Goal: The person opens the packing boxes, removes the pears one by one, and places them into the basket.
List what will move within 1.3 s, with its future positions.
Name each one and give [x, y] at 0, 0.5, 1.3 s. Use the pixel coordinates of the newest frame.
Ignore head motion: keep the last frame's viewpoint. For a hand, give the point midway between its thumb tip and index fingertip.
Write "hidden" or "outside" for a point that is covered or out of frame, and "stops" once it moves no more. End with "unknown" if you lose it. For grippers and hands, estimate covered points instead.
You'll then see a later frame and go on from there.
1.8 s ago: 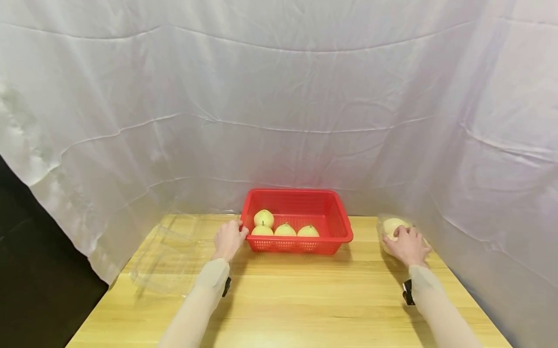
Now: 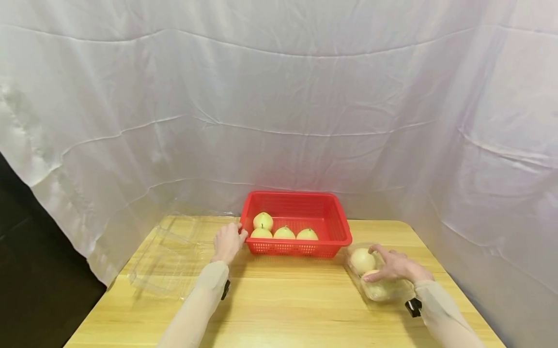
closed clear box of two pears: [372, 273] [361, 279] [330, 281]
right hand: [369, 266] [358, 272] [328, 273]

